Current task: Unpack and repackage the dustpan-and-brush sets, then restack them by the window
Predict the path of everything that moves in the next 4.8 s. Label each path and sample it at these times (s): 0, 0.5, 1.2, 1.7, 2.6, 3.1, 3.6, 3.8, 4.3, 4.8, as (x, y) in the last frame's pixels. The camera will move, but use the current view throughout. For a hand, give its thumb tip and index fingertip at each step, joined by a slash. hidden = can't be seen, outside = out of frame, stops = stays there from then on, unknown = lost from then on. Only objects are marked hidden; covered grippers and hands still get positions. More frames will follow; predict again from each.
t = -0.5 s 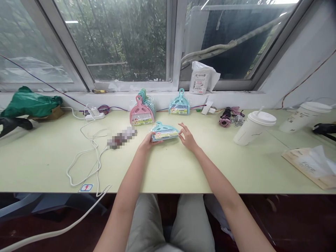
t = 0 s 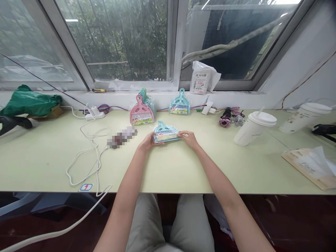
blue packaged dustpan-and-brush set: (166, 134) (172, 131) (177, 118) (178, 104) stops
pink dustpan: (141, 113) (141, 113) (141, 113) (141, 113) (141, 113) (146, 113) (171, 126) (166, 128) (165, 127) (161, 126)
pink brush with white bristles: (141, 114) (141, 114) (141, 114) (141, 114) (141, 114) (147, 115) (172, 127) (167, 128) (166, 127) (162, 127)
colorful paper label card: (142, 121) (142, 121) (142, 121) (142, 121) (142, 121) (148, 122) (169, 136) (167, 136) (170, 135) (207, 129)
clear plastic wrapper bag: (141, 115) (141, 115) (141, 115) (141, 115) (141, 115) (146, 116) (170, 127) (166, 129) (164, 128) (160, 127)
left hand: (158, 134)/(161, 133) (167, 139)/(166, 128) (168, 125)/(167, 125) (172, 110)/(166, 105) (146, 118)/(141, 111) (140, 115)/(137, 114) (161, 127)/(164, 127) (159, 130)/(163, 129) (156, 128)/(159, 126) (157, 127)/(157, 126)
right hand: (178, 135)/(178, 135) (183, 131)/(184, 127) (186, 124)/(188, 123) (185, 109)/(188, 102) (174, 132)/(170, 132) (175, 138)/(170, 137) (174, 137)/(171, 134) (173, 138)/(170, 136) (179, 136)/(172, 133) (186, 131)/(181, 126)

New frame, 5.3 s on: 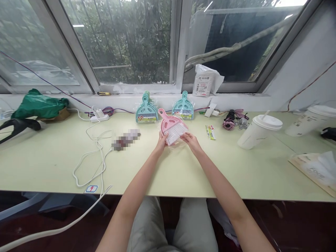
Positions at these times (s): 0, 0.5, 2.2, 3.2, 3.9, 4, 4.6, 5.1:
pink dustpan: (173, 127) (177, 126) (176, 129) (182, 139) (175, 135) (166, 123) (164, 142) (181, 144)
pink brush with white bristles: (174, 129) (177, 128) (177, 130) (180, 142) (176, 139) (176, 142) (195, 144) (183, 145)
clear plastic wrapper bag: (173, 130) (177, 128) (116, 130) stops
left hand: (169, 133)/(165, 127) (167, 130)/(169, 127) (149, 122)/(152, 122) (174, 134)/(176, 128) (167, 134)/(169, 126) (160, 131)/(161, 122) (153, 133)/(152, 133) (170, 142)/(169, 146)
right hand: (184, 134)/(183, 134) (183, 134)/(184, 132) (185, 135)/(184, 133) (183, 131)/(184, 133) (180, 132)/(180, 133) (181, 132)/(182, 134) (193, 136)/(196, 137) (181, 140)/(182, 139)

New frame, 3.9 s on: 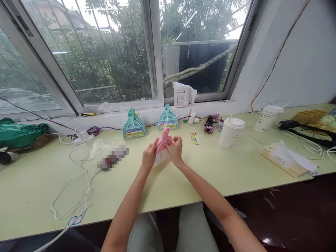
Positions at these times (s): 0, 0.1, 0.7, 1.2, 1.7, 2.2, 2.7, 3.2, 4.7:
pink dustpan: (161, 146) (152, 136) (153, 155) (169, 153) (171, 152) (171, 151) (170, 152) (166, 148) (153, 145)
pink brush with white bristles: (162, 150) (163, 152) (182, 152) (171, 155) (171, 152) (171, 152) (170, 152) (167, 150) (154, 146)
colorful paper label card: (195, 138) (195, 138) (195, 138) (195, 138) (195, 138) (195, 138) (195, 138) (195, 138) (173, 157)
left hand: (154, 147)/(156, 138) (147, 144)/(147, 135) (141, 147)/(141, 148) (159, 154)/(159, 158) (158, 156)/(162, 153) (157, 156)/(163, 154) (157, 156)/(164, 153) (162, 150)/(161, 146) (151, 147)/(147, 143)
right hand: (165, 143)/(166, 144) (167, 142)/(167, 144) (179, 144)/(182, 145) (169, 150)/(170, 149) (166, 152)/(166, 152) (166, 152)/(166, 152) (167, 152)/(166, 152) (177, 140)/(175, 139) (169, 156)/(167, 149)

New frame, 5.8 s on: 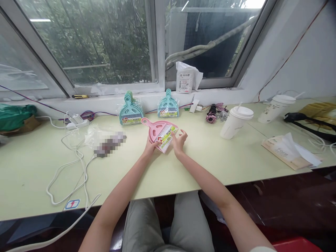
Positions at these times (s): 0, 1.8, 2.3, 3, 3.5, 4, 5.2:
colorful paper label card: (167, 139) (166, 135) (167, 135) (171, 133) (169, 137) (165, 137) (164, 137)
clear plastic wrapper bag: (97, 137) hidden (111, 122) (131, 135) (138, 134) (140, 132) (135, 131)
right hand: (173, 132)/(180, 130) (168, 136)/(170, 132) (169, 135)/(171, 131) (172, 133)/(173, 130) (170, 137)/(170, 133) (166, 137)/(168, 133) (164, 137)/(166, 134)

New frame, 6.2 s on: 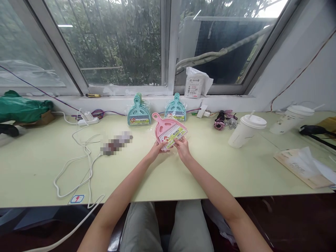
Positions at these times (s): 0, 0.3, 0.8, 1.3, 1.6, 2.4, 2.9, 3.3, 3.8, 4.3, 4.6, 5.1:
pink dustpan: (169, 131) (170, 131) (169, 131) (170, 133) (169, 133) (164, 138) (167, 138) (177, 129) (176, 114) (176, 109) stops
pink brush with white bristles: (169, 132) (170, 131) (169, 132) (170, 133) (169, 133) (164, 138) (167, 138) (177, 130) (176, 115) (176, 110) stops
colorful paper label card: (174, 137) (174, 137) (173, 137) (173, 138) (172, 139) (167, 145) (170, 146) (177, 134) (174, 117) (175, 112) stops
clear plastic wrapper bag: (168, 132) (170, 132) (169, 133) (170, 134) (169, 135) (164, 140) (167, 140) (177, 130) (176, 115) (176, 110) stops
left hand: (168, 142)/(169, 137) (163, 137)/(171, 138) (167, 142)/(167, 138) (166, 141)/(167, 138) (165, 142)/(165, 138) (157, 143)/(160, 140) (161, 141)/(162, 139) (166, 138)/(166, 134) (167, 120)/(167, 115) (167, 116)/(165, 112) stops
right hand: (174, 138)/(176, 135) (175, 137)/(177, 134) (174, 138)/(177, 135) (174, 139)/(177, 136) (173, 139)/(175, 136) (179, 137)/(177, 137) (177, 141)/(178, 134) (186, 134)/(187, 131) (184, 120)/(184, 117) (182, 116)/(186, 110) stops

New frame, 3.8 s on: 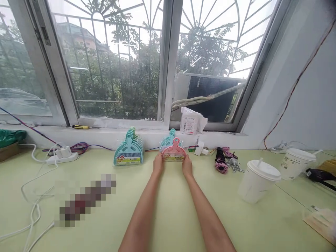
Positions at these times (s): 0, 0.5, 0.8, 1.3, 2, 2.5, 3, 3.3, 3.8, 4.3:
pink dustpan: (174, 152) (173, 146) stops
pink brush with white bristles: (174, 153) (173, 147) stops
colorful paper label card: (173, 159) (173, 153) (173, 153) (173, 153) (168, 153) stops
blue packaged dustpan-and-brush set: (129, 152) (129, 152) (129, 152) (129, 152) (129, 152) (129, 152) (129, 152) (128, 154) (132, 157) (141, 166)
left hand: (163, 159)/(163, 153) (164, 153)/(161, 148) (164, 152)/(162, 149) (165, 154)/(160, 150) (133, 166)/(132, 158) (114, 161)/(111, 154) (119, 160)/(114, 156) (119, 161)/(116, 161) (125, 163)/(126, 163) (133, 170)/(133, 170)
right hand: (183, 159)/(183, 155) (181, 153)/(184, 147) (180, 153)/(185, 148) (181, 152)/(187, 148) (175, 161)/(184, 151) (175, 154)/(184, 146) (172, 155)/(165, 149) (173, 156)/(166, 151) (172, 155)/(164, 151) (174, 157)/(168, 151)

